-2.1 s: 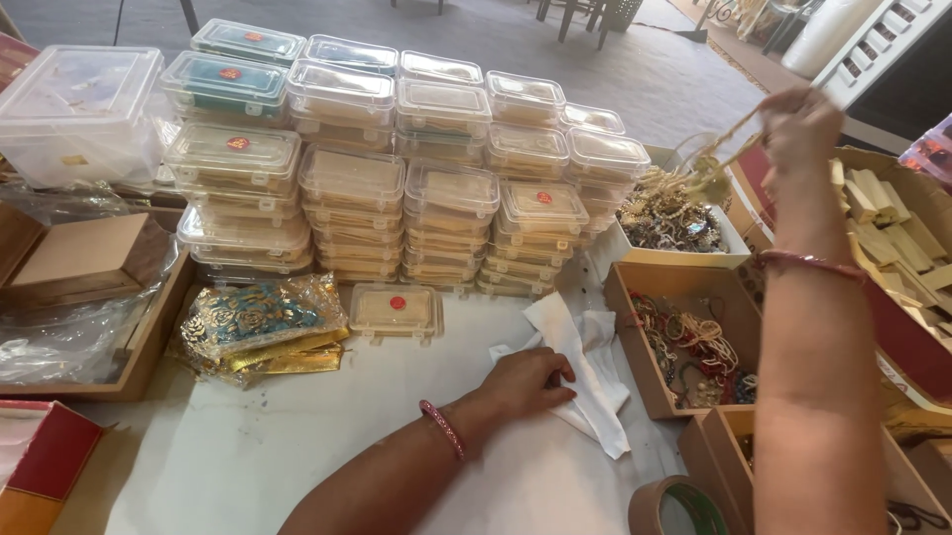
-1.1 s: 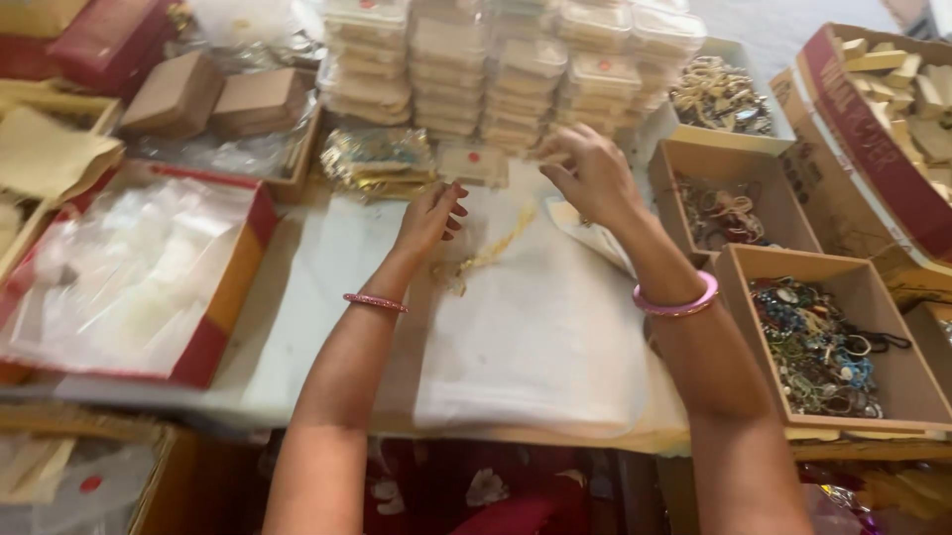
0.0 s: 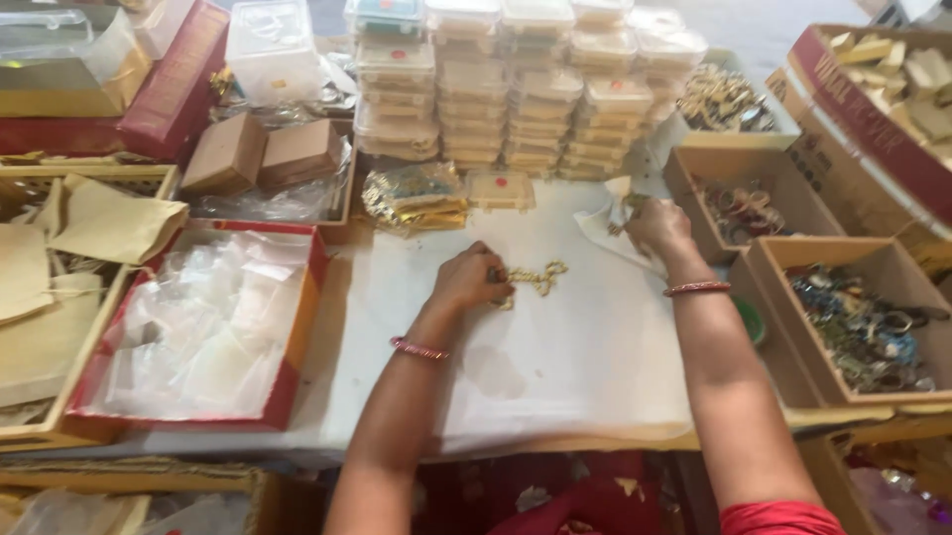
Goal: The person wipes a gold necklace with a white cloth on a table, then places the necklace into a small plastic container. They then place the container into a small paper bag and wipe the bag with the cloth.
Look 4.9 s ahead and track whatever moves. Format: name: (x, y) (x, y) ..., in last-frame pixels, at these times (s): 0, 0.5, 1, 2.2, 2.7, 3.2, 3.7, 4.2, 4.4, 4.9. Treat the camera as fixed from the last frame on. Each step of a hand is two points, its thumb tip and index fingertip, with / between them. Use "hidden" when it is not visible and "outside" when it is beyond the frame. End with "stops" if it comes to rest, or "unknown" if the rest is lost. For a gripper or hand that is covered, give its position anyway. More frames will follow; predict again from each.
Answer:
gold beaded necklace: (533, 278) (521, 294) (534, 289) (469, 266) (474, 265) (503, 257) (508, 253) (514, 252) (500, 255) (514, 251)
white wiping cloth: (611, 229) (611, 229) (611, 229) (536, 247) (538, 257) (616, 237) (616, 240) (630, 253) (585, 236) (641, 255)
small gold pendant trinket: (623, 218) (624, 223) (736, 65) hidden hidden hidden hidden hidden hidden hidden
left hand: (510, 295)/(499, 283) (495, 297)/(488, 290) (507, 297)/(500, 288) (453, 246)/(447, 242) (460, 251)/(443, 246) (461, 248)/(446, 246) (465, 253)/(452, 248) (463, 254)/(450, 250) (460, 253)/(449, 246) (458, 256)/(457, 250)
right hand: (630, 228)/(634, 220) (646, 209)/(660, 195) (780, 42)/(790, 51) (522, 282)/(510, 271) (526, 263)/(517, 249) (591, 231)/(581, 221) (559, 253)/(552, 245) (593, 243)/(591, 224) (545, 253)/(529, 227) (601, 239)/(597, 232)

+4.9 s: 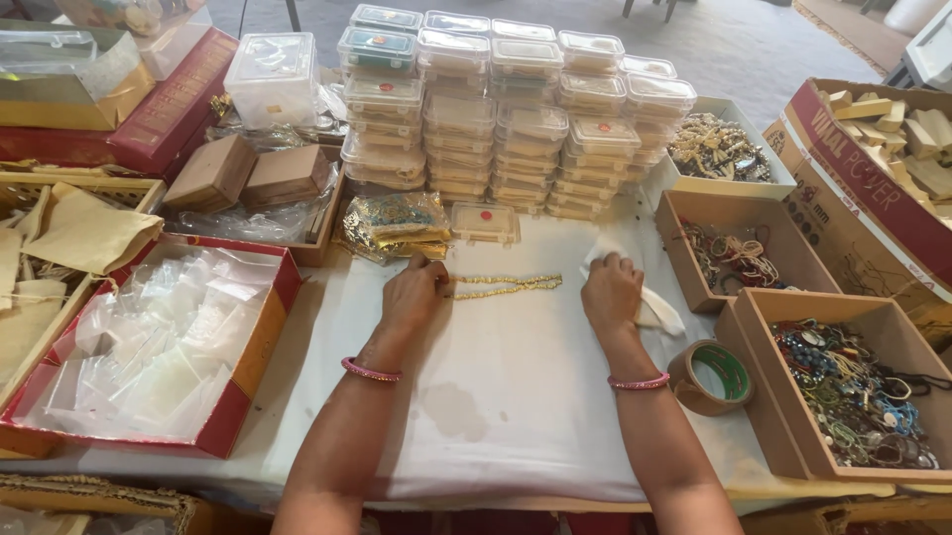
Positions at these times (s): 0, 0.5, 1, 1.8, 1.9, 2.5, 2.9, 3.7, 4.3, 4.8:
gold beaded necklace: (503, 284) (487, 284) (485, 289) (481, 299) (494, 292) (472, 297) (488, 293) (496, 289) (502, 285) (568, 282)
white wiping cloth: (635, 293) (565, 274) (520, 281) (531, 282) (560, 279) (512, 282) (545, 277) (508, 284) (551, 258) (489, 281)
left hand: (445, 288)/(444, 282) (445, 283)/(444, 277) (460, 295)/(457, 283) (463, 298)/(463, 294) (463, 298)/(461, 293) (464, 296)/(456, 279) stops
right hand: (596, 273)/(592, 266) (548, 294)/(526, 272) (502, 306)/(473, 283) (525, 294)/(514, 293) (546, 282)/(536, 282) (514, 301)/(490, 285) (538, 289)/(522, 275) (501, 307)/(478, 286) (558, 273)/(544, 252) (499, 310)/(469, 289)

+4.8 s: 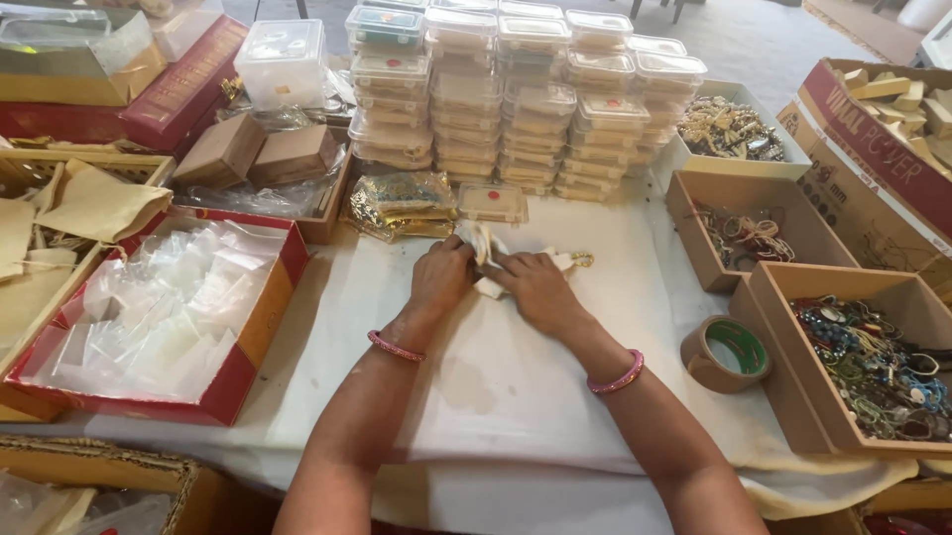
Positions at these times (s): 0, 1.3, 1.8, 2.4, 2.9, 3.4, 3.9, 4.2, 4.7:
gold beaded necklace: (582, 260) (502, 267) (514, 260) (505, 261) (506, 260) (508, 260) (518, 265) (488, 267) (453, 263)
white wiping cloth: (504, 254) (535, 231) (588, 243) (556, 245) (517, 258) (546, 222) (580, 246) (534, 233) (530, 235)
left hand: (475, 269)/(469, 259) (474, 263)/(466, 259) (467, 264)/(464, 257) (476, 271)/(479, 269) (475, 271)/(465, 264) (476, 267)/(477, 265) (478, 273)/(471, 268) (461, 259)/(463, 251) (507, 284)/(518, 278)
right hand: (513, 285)/(484, 263) (546, 255)/(530, 234) (584, 254)/(575, 248) (552, 264)/(533, 251) (523, 282)/(500, 267) (558, 247)/(543, 230) (577, 258)/(562, 246) (544, 258)/(525, 240) (545, 263)/(524, 245)

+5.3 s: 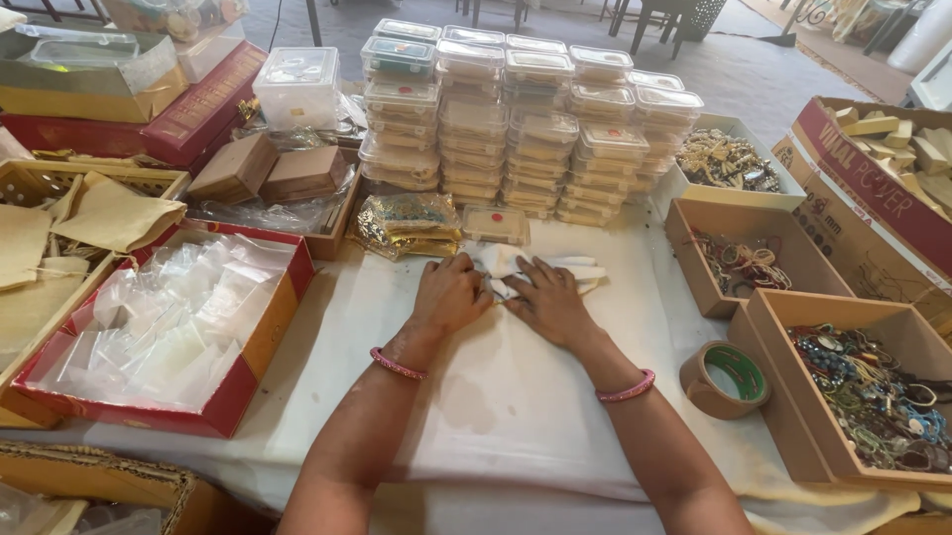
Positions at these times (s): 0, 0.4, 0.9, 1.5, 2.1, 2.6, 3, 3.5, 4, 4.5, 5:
gold beaded necklace: (500, 285) (524, 285) (517, 285) (485, 289) (507, 283) (525, 278) (482, 288) (495, 298) (519, 284) (519, 292) (512, 294)
white wiping cloth: (533, 270) (593, 270) (575, 270) (536, 282) (517, 268) (602, 253) (524, 274) (516, 268) (569, 255) (582, 281) (552, 267)
left hand: (482, 293)/(479, 286) (474, 289)/(467, 282) (469, 285)/(476, 284) (468, 283)/(462, 276) (465, 281)/(460, 268) (466, 281)/(465, 273) (467, 284)/(456, 274) (486, 304)/(480, 295) (478, 300)/(486, 294) (483, 297)/(471, 296) (481, 296)/(481, 291)
right hand: (514, 299)/(511, 276) (573, 280)/(578, 269) (567, 282)/(555, 274) (542, 305)/(526, 297) (517, 299)/(503, 288) (596, 268)/(589, 256) (532, 300)/(518, 294) (539, 290)/(515, 275) (570, 277)/(566, 259) (575, 287)/(568, 278) (552, 293)/(536, 286)

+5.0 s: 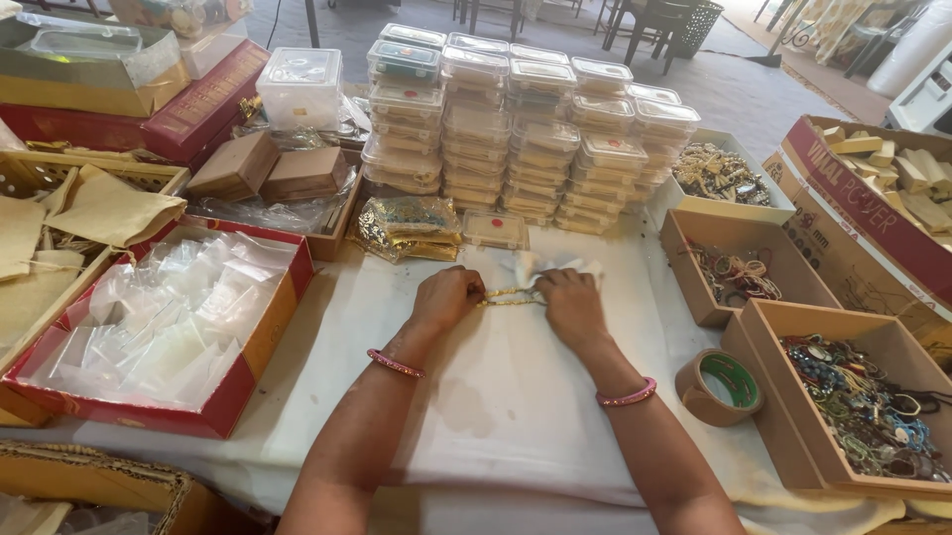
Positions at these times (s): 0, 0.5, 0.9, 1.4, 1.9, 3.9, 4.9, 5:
gold beaded necklace: (510, 297) (516, 298) (521, 298) (504, 296) (484, 304) (464, 295) (557, 292) (553, 295)
white wiping cloth: (550, 270) (523, 278) (580, 270) (548, 274) (531, 275) (525, 276) (587, 267) (576, 257)
left hand: (480, 299)/(480, 293) (483, 302)/(487, 297) (477, 295)/(466, 293) (471, 289)/(476, 280) (479, 300)/(481, 298) (619, 532)/(657, 488) (524, 306)/(530, 299) (519, 307)/(522, 304)
right hand: (550, 297)/(535, 290) (527, 305)/(513, 298) (574, 288)/(566, 279) (550, 298)/(536, 288) (540, 300)/(524, 292) (533, 296)/(526, 292) (596, 284)/(582, 270) (590, 283)/(578, 269)

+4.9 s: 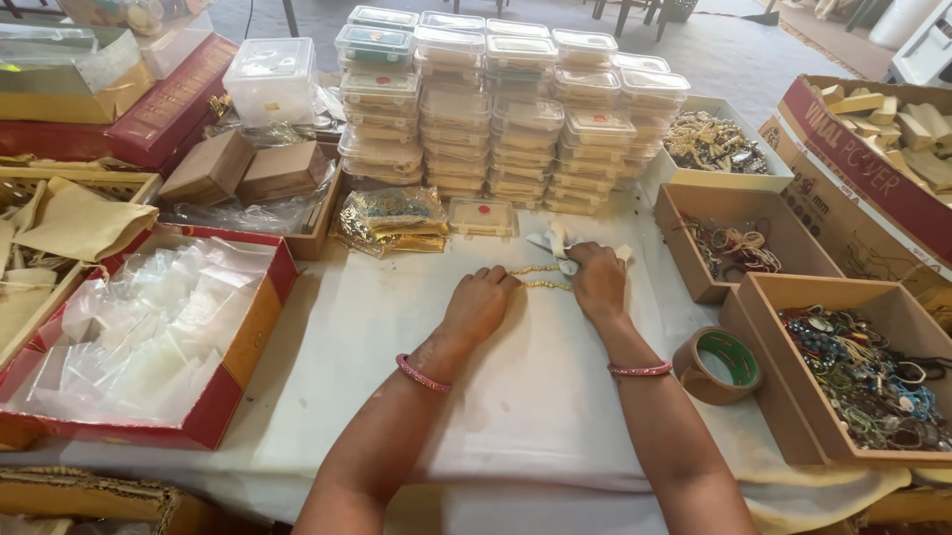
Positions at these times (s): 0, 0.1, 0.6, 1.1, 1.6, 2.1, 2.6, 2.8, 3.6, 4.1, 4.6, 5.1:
gold beaded necklace: (538, 276) (534, 279) (499, 279) (515, 285) (515, 277) (504, 285) (486, 290) (516, 280) (481, 285) stops
white wiping cloth: (570, 248) (558, 239) (551, 250) (586, 260) (590, 269) (558, 260) (520, 261) (592, 259) (546, 254) (522, 262) (520, 261) (513, 261)
left hand: (506, 292)/(513, 284) (501, 293)/(505, 290) (454, 276)/(458, 270) (466, 290)/(470, 288) (469, 295)/(471, 298) (468, 294)/(459, 291) (465, 287)/(456, 281) (464, 284)/(457, 278) outside/(724, 496) outside outside (483, 247)/(469, 232)
right hand: (580, 266)/(565, 252) (573, 264)/(560, 252) (565, 277)/(548, 264) (565, 265)/(566, 266) (564, 274)/(559, 269) (550, 277)/(540, 270) (528, 287)/(508, 277) (574, 270)/(564, 259) (551, 272)/(536, 256) (532, 281)/(513, 268) (532, 282)/(515, 269) (514, 293)/(498, 282)

